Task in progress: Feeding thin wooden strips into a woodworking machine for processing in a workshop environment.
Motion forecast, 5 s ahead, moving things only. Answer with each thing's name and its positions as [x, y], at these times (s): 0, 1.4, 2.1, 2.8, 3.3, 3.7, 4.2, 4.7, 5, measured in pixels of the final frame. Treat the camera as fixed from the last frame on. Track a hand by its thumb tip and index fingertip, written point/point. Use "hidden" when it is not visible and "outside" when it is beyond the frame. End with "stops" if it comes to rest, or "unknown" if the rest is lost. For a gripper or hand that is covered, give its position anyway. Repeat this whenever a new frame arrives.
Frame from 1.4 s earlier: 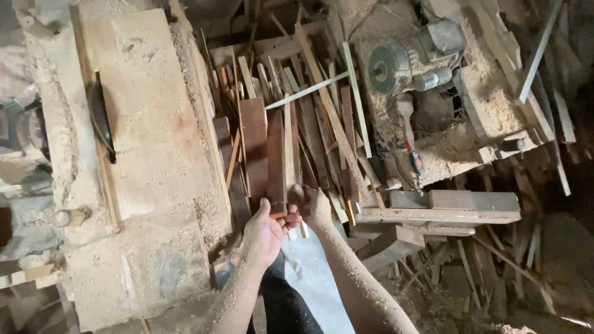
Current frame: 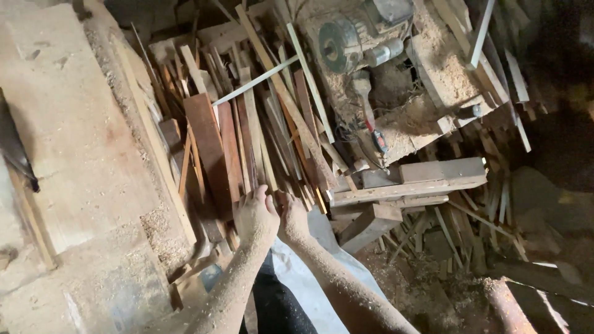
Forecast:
pale pinkish wooden strip: [254, 139] [266, 178] [229, 185] [219, 183] [233, 169] [220, 175] [215, 172] [227, 185] [221, 192]
long orange wooden slat: hidden hidden hidden hidden hidden [282, 165] [270, 188] [250, 204] [246, 208]
left hand: [270, 194]/[268, 186] [269, 199]/[260, 199] [247, 203]/[249, 219] [246, 211]/[240, 217] [254, 207]/[239, 203] [243, 210]/[228, 211] [242, 210]/[219, 220] [265, 237]/[226, 225] [259, 255]/[232, 259]
right hand: [269, 202]/[276, 190] [263, 247]/[273, 253] [288, 207]/[292, 210] [271, 213]/[272, 224] [297, 204]/[302, 209] [299, 196]/[292, 207] [281, 261]/[281, 275] [275, 246]/[269, 276] [294, 207]/[290, 201]

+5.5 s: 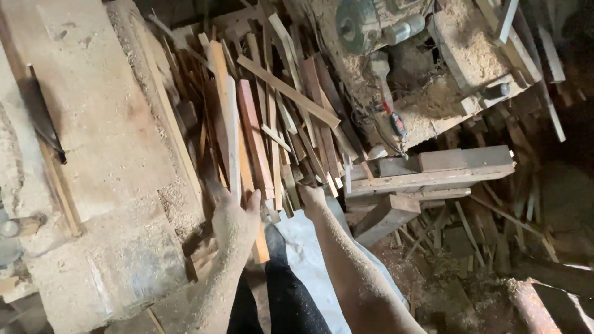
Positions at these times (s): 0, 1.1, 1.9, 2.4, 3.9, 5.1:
pale pinkish wooden strip: [233, 153] [268, 155] [220, 157] [256, 159] [226, 162] [233, 154]
long orange wooden slat: [241, 156] [232, 141] [232, 141] [232, 141] [232, 141] hidden
wide yellowish wooden plank: [304, 172] [337, 184] [269, 156] hidden [253, 137] [253, 137]
left hand: [258, 193]/[229, 188] [298, 186]/[285, 201] [251, 199]/[235, 187] [275, 192]/[259, 188] [253, 187]/[239, 192] [255, 187]/[241, 196]
right hand: [294, 181]/[298, 186] [360, 219]/[374, 227] [259, 178]/[264, 177] [322, 159]/[339, 152] [311, 164]/[317, 163] [323, 131]/[344, 130]

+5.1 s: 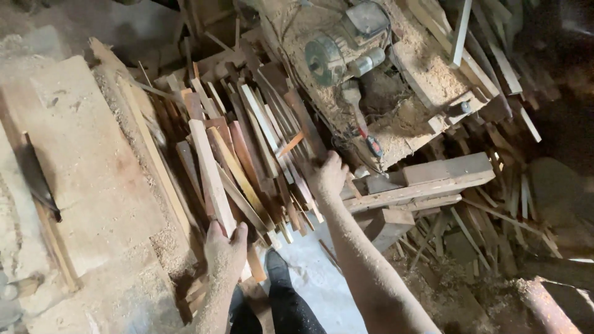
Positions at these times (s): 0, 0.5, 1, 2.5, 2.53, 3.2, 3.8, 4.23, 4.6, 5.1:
pale pinkish wooden strip: [218, 195] [220, 191] [217, 196] [217, 185] [217, 185] [234, 173] [212, 184] stops
dark brown wooden board: [230, 156] [232, 175] [249, 157] [249, 157] [249, 157] hidden hidden hidden hidden hidden
thin orange wooden stick: hidden hidden [294, 181] [278, 155] [276, 152] [282, 174] [307, 132] [307, 132] [307, 132] hidden
peach wooden plank with knots: hidden hidden hidden hidden hidden [253, 165] [232, 176] [232, 174] [234, 180] [234, 179]
flat white wooden plank: hidden hidden hidden hidden hidden hidden hidden hidden [253, 127] [294, 155]
left hand: [242, 225]/[229, 234] [242, 219]/[233, 225] [244, 219]/[229, 225] [248, 218]/[230, 226] [247, 217]/[229, 225] [278, 198]/[262, 193] [240, 218]/[228, 213] [243, 218]/[232, 209] [238, 222]/[232, 212] [238, 217]/[231, 213]
right hand: [303, 162]/[324, 158] [255, 193]/[270, 174] [273, 200]/[285, 205] [258, 201]/[270, 197] [258, 201]/[272, 194] [278, 195]/[273, 205] [267, 197]/[275, 198] [277, 176]/[279, 179] [281, 167]/[282, 172] [316, 193]/[314, 204]

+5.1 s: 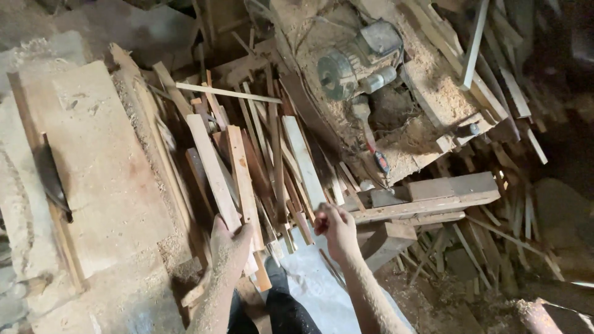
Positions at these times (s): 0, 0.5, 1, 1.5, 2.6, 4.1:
peach wooden plank with knots: [245, 187] [243, 187] [274, 187] [301, 179] [223, 210] [223, 212]
flat white wooden plank: [304, 167] [280, 162] [238, 188] [233, 191] stops
narrow pale cream wooden strip: hidden hidden hidden hidden [287, 177] [231, 199]
right hand: [324, 205]/[322, 217] [298, 222]/[294, 232] [283, 220]/[285, 215] [294, 201]/[300, 194] [293, 183]/[299, 183] [277, 210]/[274, 213]

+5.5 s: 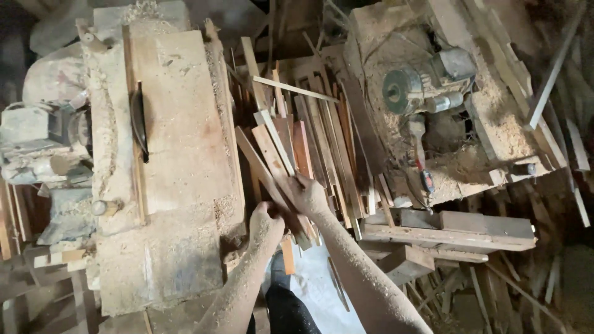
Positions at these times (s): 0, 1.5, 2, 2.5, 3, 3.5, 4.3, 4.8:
peach wooden plank with knots: [282, 176] [249, 207] [293, 172] [334, 178] [330, 165] stops
flat white wooden plank: hidden hidden [273, 153] [294, 162] [294, 159] [281, 185] [173, 226] [173, 209]
narrow pale cream wooden strip: [282, 156] [176, 252] [268, 202] hidden hidden hidden hidden hidden
left hand: [281, 210]/[276, 204] [174, 277]/[185, 280] [272, 223]/[265, 223] [321, 201]/[314, 200] [287, 219]/[283, 218] [276, 228]/[270, 218] [177, 301]/[170, 284] [183, 281]/[179, 253]
right hand: [288, 179]/[290, 172] [194, 245]/[200, 266] [295, 190]/[299, 185] [341, 188]/[334, 187] [299, 184]/[304, 169] [283, 199]/[279, 208] [171, 222]/[168, 222] [168, 200]/[171, 223]

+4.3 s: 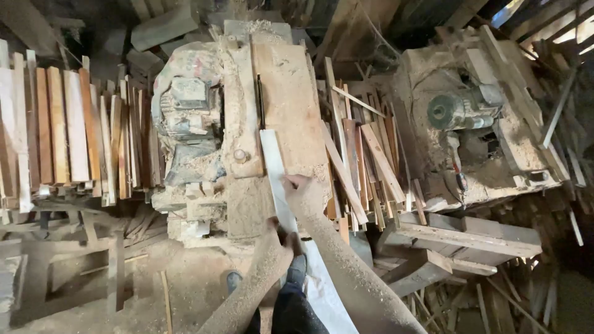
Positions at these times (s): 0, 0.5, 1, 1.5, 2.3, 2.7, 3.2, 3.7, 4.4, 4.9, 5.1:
flat white wooden plank: [279, 184] [271, 175] [271, 161] [268, 134] [281, 203] [281, 191] [271, 182] [271, 158] [267, 128] [248, 185] [173, 151]
left hand: [291, 235]/[281, 224] [273, 234]/[273, 210] [275, 222]/[268, 185] [276, 190]/[266, 156] [272, 219]/[272, 241] [278, 226]/[279, 225] [273, 245]/[267, 203] [268, 216]/[268, 179] [272, 185]/[267, 161] [243, 234]/[238, 231] [169, 203]/[165, 195]
right hand: [283, 178]/[278, 179] [273, 165]/[279, 181] [271, 157]/[270, 157] [270, 149]/[273, 146] [287, 194]/[275, 183] [280, 175]/[288, 182] [270, 166]/[270, 177] [267, 154]/[271, 150] [263, 148]/[268, 145] [247, 211]/[246, 213] [177, 181]/[185, 172]

